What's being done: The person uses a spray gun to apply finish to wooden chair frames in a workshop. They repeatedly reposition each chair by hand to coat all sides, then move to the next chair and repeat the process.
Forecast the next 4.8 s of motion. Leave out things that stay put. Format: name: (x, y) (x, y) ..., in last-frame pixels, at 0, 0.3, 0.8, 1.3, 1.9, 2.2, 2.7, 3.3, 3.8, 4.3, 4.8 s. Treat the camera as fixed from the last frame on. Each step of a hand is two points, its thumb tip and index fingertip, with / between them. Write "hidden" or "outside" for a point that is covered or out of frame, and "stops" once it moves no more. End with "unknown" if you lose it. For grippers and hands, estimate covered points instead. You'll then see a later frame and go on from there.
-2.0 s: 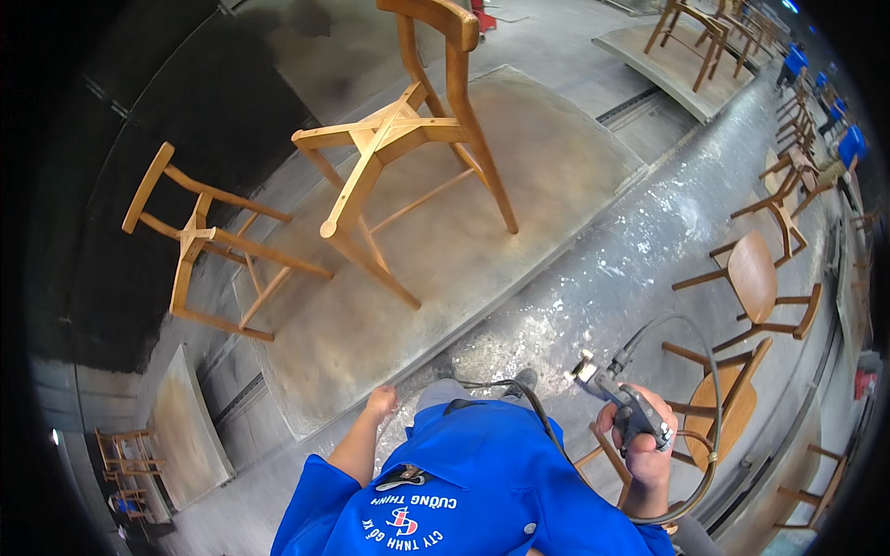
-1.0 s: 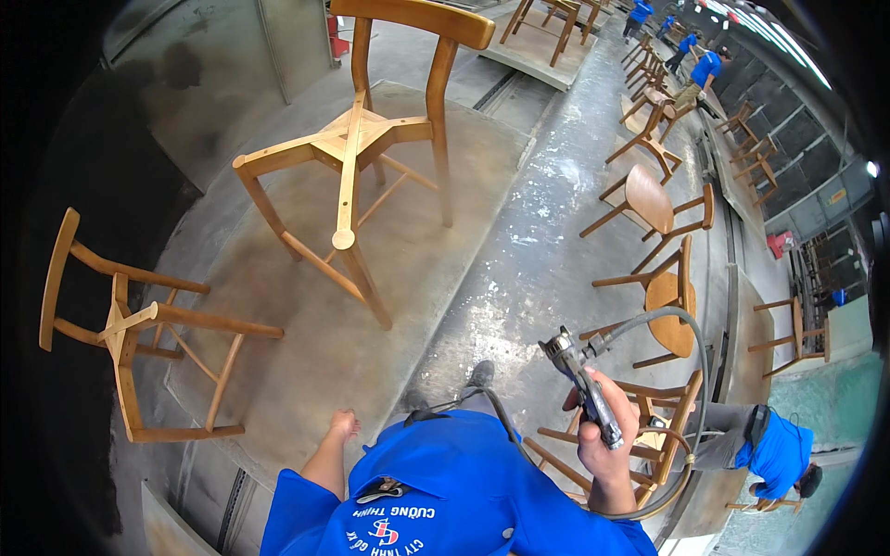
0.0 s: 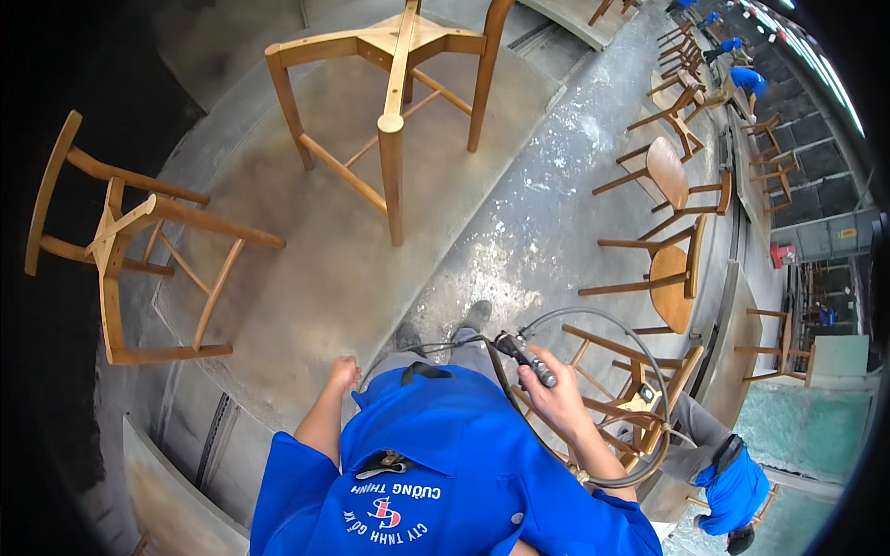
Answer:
metal spray gun with hose: (523, 357) (586, 385) (656, 386) (734, 343) (743, 308) (680, 280) (687, 248) (685, 147) (617, 120) (633, 55) (591, 54)
tall wooden chair frame: (396, 69) (396, 69) (396, 69) (396, 69) (427, 40) (434, 36) (384, 43) (352, 32) stops
left hand: (352, 355)/(354, 359) (348, 363)/(352, 370) (351, 327)/(351, 329) (311, 263)/(316, 266) (400, 66)/(394, 84) (403, 63)/(404, 98) (374, 77)/(380, 106) (309, 63)/(305, 83) (401, 322)/(406, 329) (470, 256)/(468, 262) (507, 275)/(507, 283)
right hand: (526, 368)/(532, 349) (588, 417)/(586, 376) (657, 435)/(654, 365) (722, 409)/(734, 332) (745, 360)/(736, 296) (694, 296)/(667, 274) (704, 254)/(672, 258) (722, 154)/(672, 151) (620, 116)/(622, 134) (660, 50)/(633, 62) (595, 45)/(599, 66)

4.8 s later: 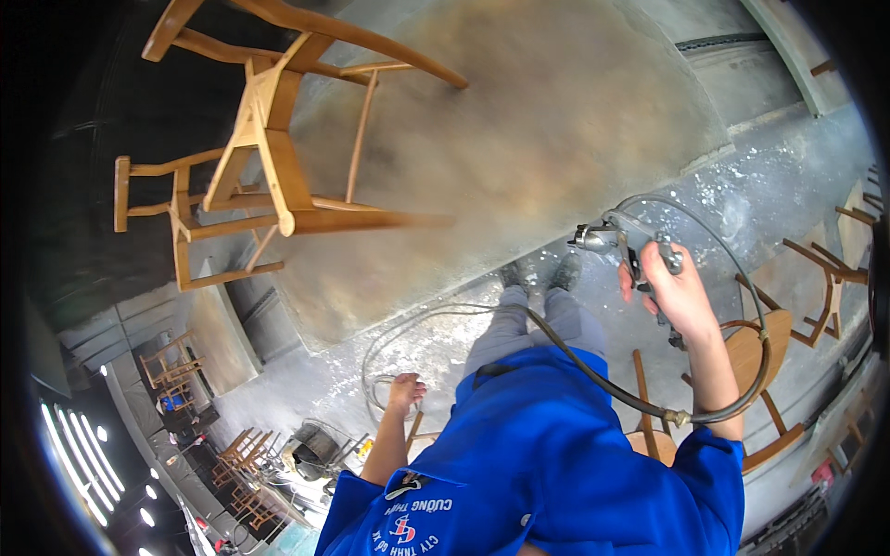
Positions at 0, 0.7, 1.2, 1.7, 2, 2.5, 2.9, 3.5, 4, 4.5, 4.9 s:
metal spray gun with hose: (626, 246) (698, 281) (666, 370) (660, 458) (644, 485) (625, 450) (620, 487) (615, 507) (633, 470) (557, 512) (594, 529)
tall wooden chair frame: (278, 125) (278, 125) (278, 125) (285, 104) (315, 82) (336, 67) (336, 62) (338, 39) (338, 21) (310, 12) (315, 13)
left hand: (414, 374)/(418, 375) (417, 356)/(421, 355) (328, 254)/(346, 247) (307, 167)/(324, 164) (369, 96)/(398, 104) (244, 121)/(261, 134) (283, 130)/(311, 143) (262, 58)/(287, 78) (216, 46)/(236, 42) (194, 34)/(197, 37) (182, 44)/(196, 44)
right hand: (645, 238)/(631, 275) (743, 350)/(680, 255) (663, 469)/(681, 332) (640, 541)/(654, 436) (639, 551)/(628, 469) (625, 466)/(618, 443) (616, 513)/(613, 471) (602, 538)/(621, 481) (629, 504)/(617, 466) outside/(576, 491) outside/(579, 507)

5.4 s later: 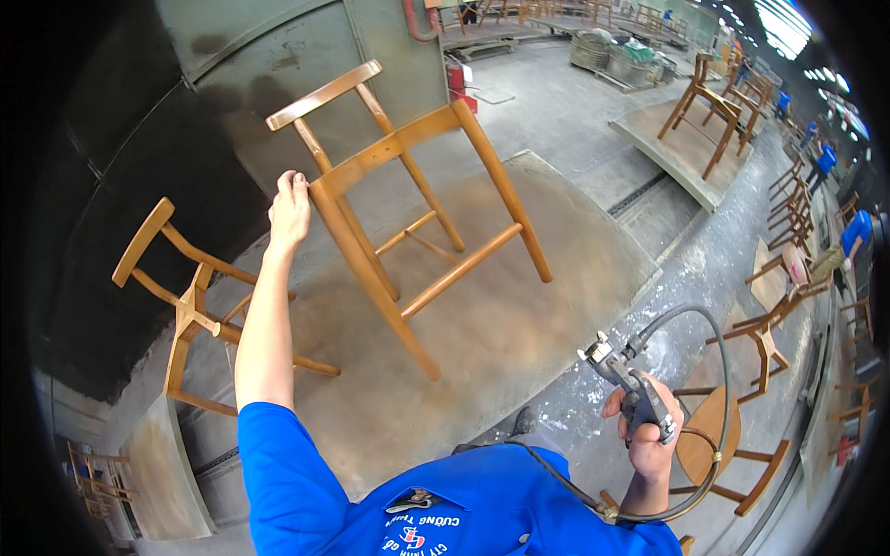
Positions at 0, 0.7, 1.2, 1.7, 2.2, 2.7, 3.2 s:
metal spray gun with hose: (629, 384) (624, 375) (611, 397) (602, 402) (664, 261) (590, 181) (587, 230)
tall wooden chair frame: (392, 195) (400, 194) (401, 199) (406, 198) (411, 193) (384, 197) (394, 196)
left hand: (296, 177)/(293, 174) (319, 201)/(310, 187) (344, 212)/(324, 201) (348, 187)/(332, 191) (323, 182)/(303, 189) (288, 205)/(269, 215) (302, 200)/(280, 215)
right hand: (650, 439)/(630, 370) (629, 421)/(621, 365) (592, 447)/(614, 385) (601, 446)/(604, 385) (679, 265)/(656, 268) (601, 183)/(584, 187) (589, 228)/(583, 234)

